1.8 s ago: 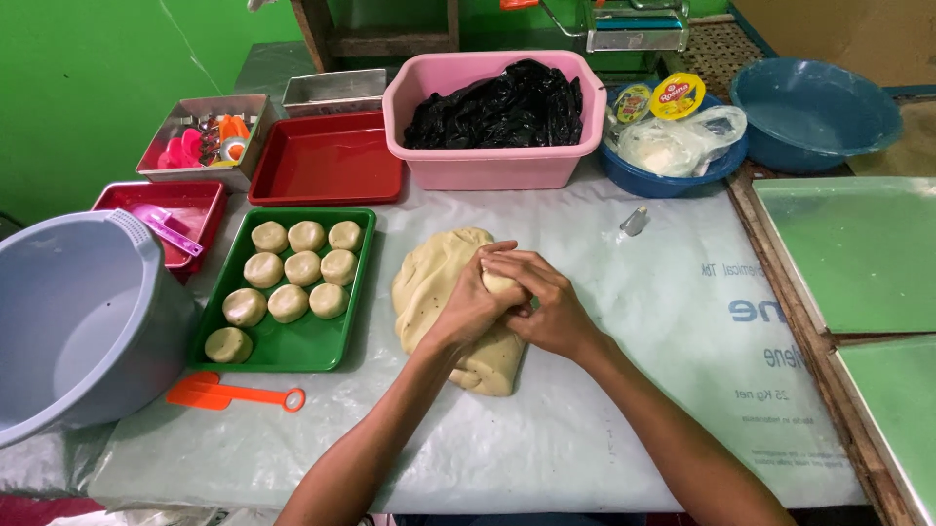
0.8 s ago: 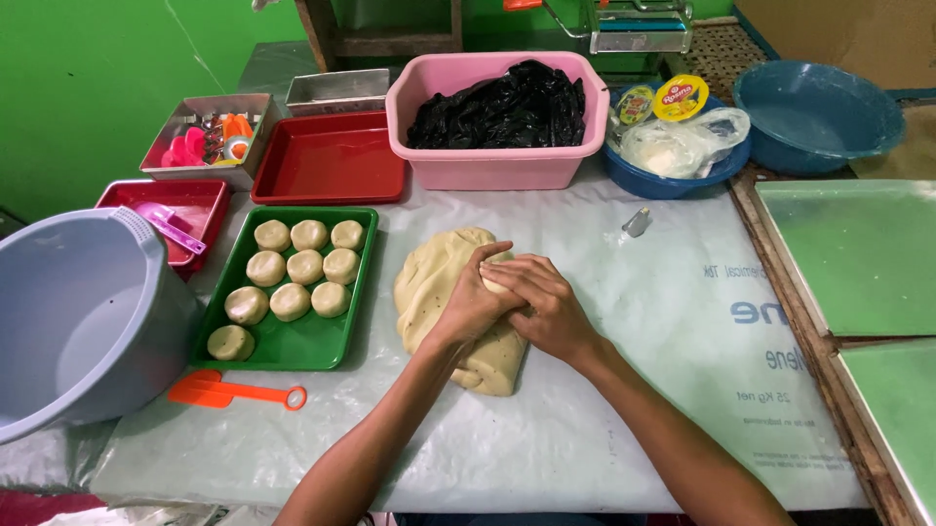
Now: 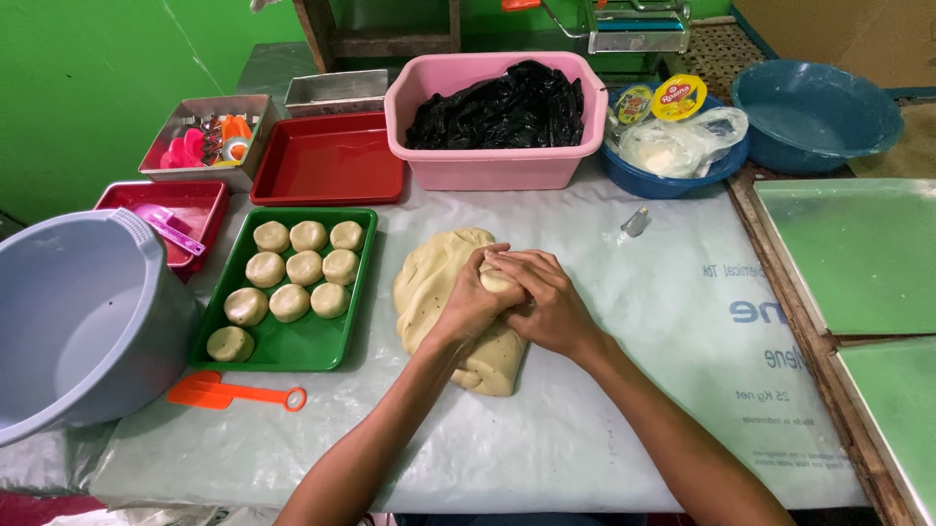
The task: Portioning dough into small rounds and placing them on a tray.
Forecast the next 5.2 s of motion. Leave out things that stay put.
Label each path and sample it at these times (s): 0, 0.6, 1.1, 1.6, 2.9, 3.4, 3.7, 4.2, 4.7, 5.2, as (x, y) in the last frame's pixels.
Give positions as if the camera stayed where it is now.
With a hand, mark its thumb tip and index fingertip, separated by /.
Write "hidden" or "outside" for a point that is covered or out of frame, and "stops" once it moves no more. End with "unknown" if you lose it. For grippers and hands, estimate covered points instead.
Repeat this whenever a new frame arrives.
small dough round: (497, 281) (497, 279) (501, 280) (504, 282) (533, 284) (528, 289) stops
left hand: (529, 300)/(508, 249) (525, 293)/(502, 242) (510, 275)/(496, 231) (509, 270)/(495, 236) (539, 291)/(500, 242) (535, 287)/(504, 239) (531, 289)/(497, 238) (537, 301)/(497, 240) (535, 286)/(499, 239) (532, 276)/(495, 240)
right hand: (493, 300)/(488, 262) (495, 313)/(490, 260) (492, 306)/(488, 251) (489, 300)/(491, 260) (504, 301)/(504, 274) (499, 307)/(495, 264) (496, 309)/(489, 259) (498, 305)/(496, 274) (502, 309)/(503, 255) (498, 307)/(494, 267)

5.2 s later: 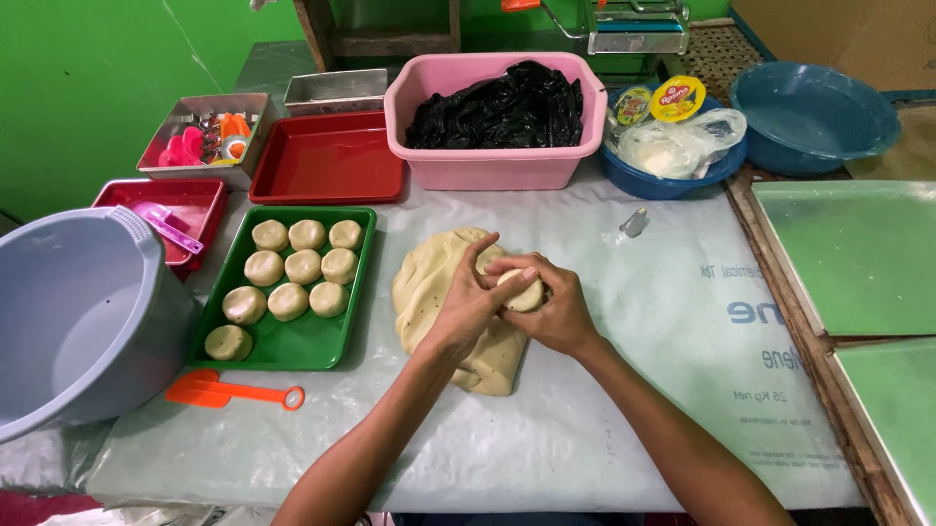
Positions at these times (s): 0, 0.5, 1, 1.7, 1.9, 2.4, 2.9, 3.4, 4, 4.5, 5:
small dough round: (521, 289) (526, 288) (501, 288) (524, 257) (512, 265) (510, 272) (506, 280) (515, 278) (522, 292) stops
left hand: (530, 276)/(493, 240) (539, 297)/(500, 241) (514, 291)/(468, 235) (498, 251)/(502, 251) (524, 285)/(520, 272) (524, 279)/(527, 283) (523, 270)/(525, 266) (534, 288)/(501, 237) (526, 276)/(494, 238) (542, 305)/(508, 245) (545, 306)/(501, 238)
right hand: (496, 307)/(491, 266) (501, 295)/(499, 278) (506, 304)/(486, 270) (510, 285)/(519, 230) (517, 274)/(510, 245) (512, 287)/(503, 246) (496, 302)/(495, 252) (516, 301)/(511, 255) (501, 314)/(489, 271) (501, 305)/(503, 287) (506, 300)/(502, 278)

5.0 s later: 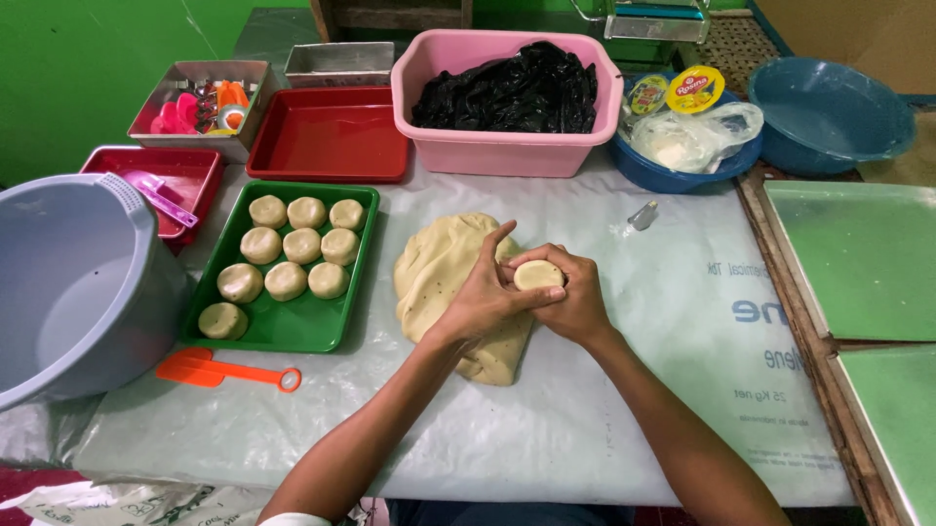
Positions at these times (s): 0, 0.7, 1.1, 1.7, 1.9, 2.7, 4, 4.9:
small dough round: (538, 278) (535, 254) (573, 199) (273, 319) (271, 328) (262, 330) stops
left hand: (555, 295)/(511, 224) (511, 241)/(488, 223) (508, 264)/(496, 236) (519, 284)/(496, 244) (512, 283)/(491, 242) (506, 266)/(492, 239) (457, 231)/(461, 230) (497, 215)/(473, 202)
right hand: (514, 287)/(511, 264) (520, 271)/(529, 230) (560, 234)/(561, 175) (274, 340)/(243, 309) (278, 340)/(245, 322) (275, 297)/(223, 285) (466, 252)/(465, 224) (483, 224)/(488, 234)

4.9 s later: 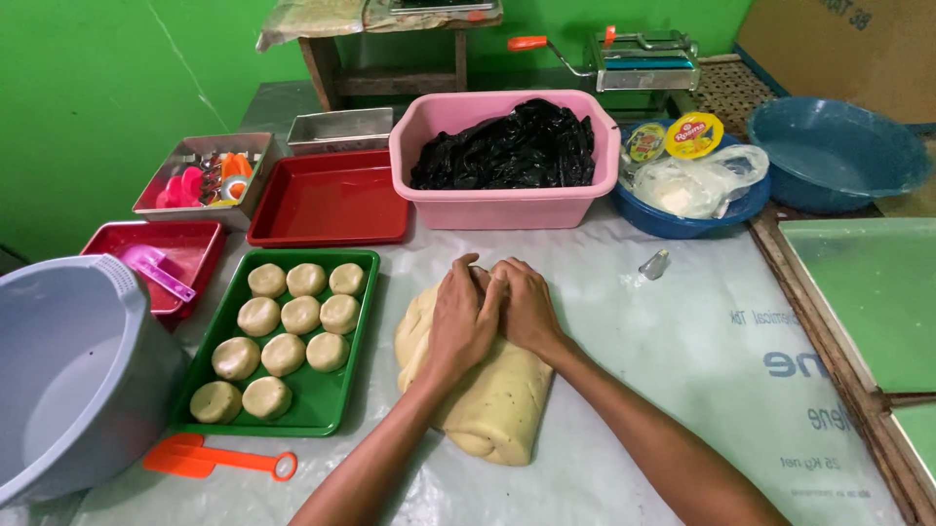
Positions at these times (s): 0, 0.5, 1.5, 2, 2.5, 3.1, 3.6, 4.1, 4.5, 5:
irregular handful of dough: hidden hidden (534, 274) (551, 273) (559, 271) (566, 263) (559, 265) (487, 277) (459, 279) (453, 288)
left hand: (501, 274)/(477, 261) (513, 277)/(487, 260) (513, 276)/(505, 303) (535, 324)/(520, 307) (537, 326)/(521, 320) (527, 306)/(511, 324) (518, 296)/(518, 313) (491, 299)/(500, 281) (426, 253)/(487, 242) (473, 262)/(483, 258)
right hand: (488, 281)/(494, 291) (491, 267)/(504, 294) (535, 235)/(530, 269) (540, 229)/(560, 267) (546, 225)/(567, 266) (553, 215)/(576, 257) (549, 215)/(568, 262) (508, 275)/(481, 261) (471, 298)/(459, 265) (485, 282)/(496, 293)

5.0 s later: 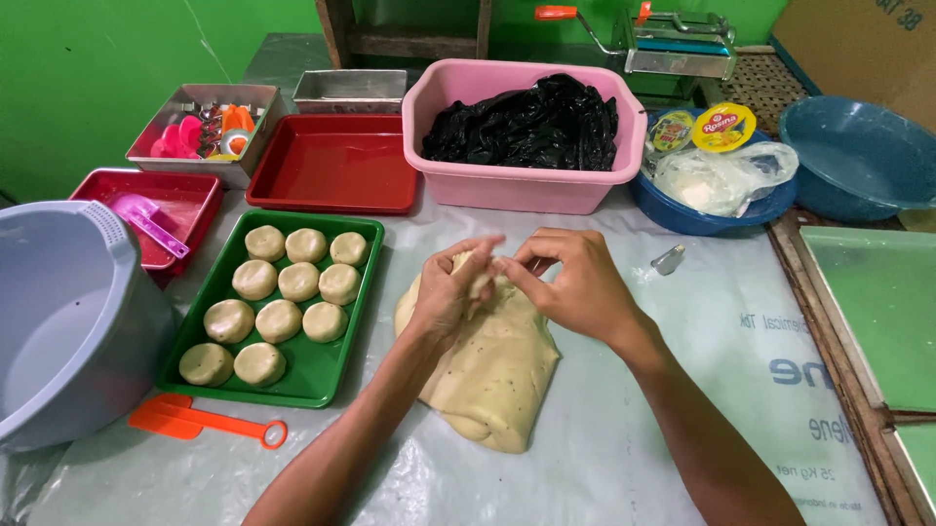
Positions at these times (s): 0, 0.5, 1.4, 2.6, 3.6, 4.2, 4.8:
irregular handful of dough: (464, 270) (460, 280) (464, 256) (469, 288) (444, 289) (452, 266) (454, 267)
left hand: (487, 245)/(497, 241) (447, 225)/(469, 291) (484, 246)/(456, 235) (484, 262)/(483, 270) (453, 235)/(449, 295) (484, 262)/(473, 259) (486, 264)/(474, 263)
right hand: (501, 268)/(512, 280) (476, 269)/(481, 248) (493, 268)/(487, 258) (519, 262)/(499, 253) (504, 299)/(505, 295) (509, 291)/(511, 300) (501, 302)/(501, 283)

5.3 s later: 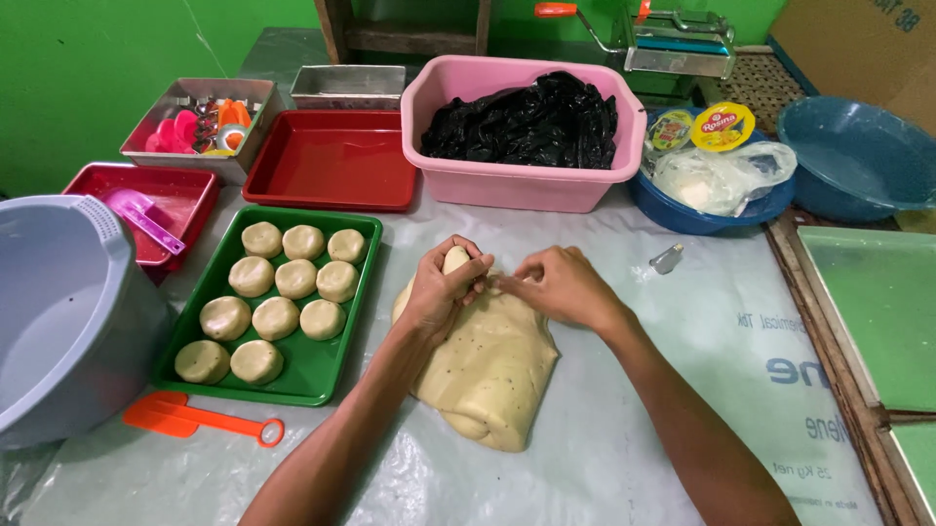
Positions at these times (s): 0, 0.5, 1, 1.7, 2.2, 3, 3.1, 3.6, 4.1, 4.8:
irregular handful of dough: (456, 264) (458, 265) (452, 270) (457, 271) (457, 270) (457, 280) (455, 279) (466, 283) (470, 283) (467, 272)
left hand: (488, 261)/(476, 261) (489, 264)/(477, 263) (481, 248)/(471, 274) (491, 256)/(485, 256) (493, 259)/(485, 258) (453, 230)/(468, 277) (452, 228)/(467, 273) (464, 235)/(479, 279) (471, 237)/(483, 280) (493, 249)/(494, 253)
right hand: (499, 289)/(517, 286) (501, 296)/(518, 303) (493, 302)/(519, 302) (533, 296)/(539, 295) (513, 298)/(529, 300) (503, 254)/(498, 243) (521, 276)/(521, 256) (517, 293)/(514, 286) (528, 284)/(518, 286) (506, 278)/(484, 264)

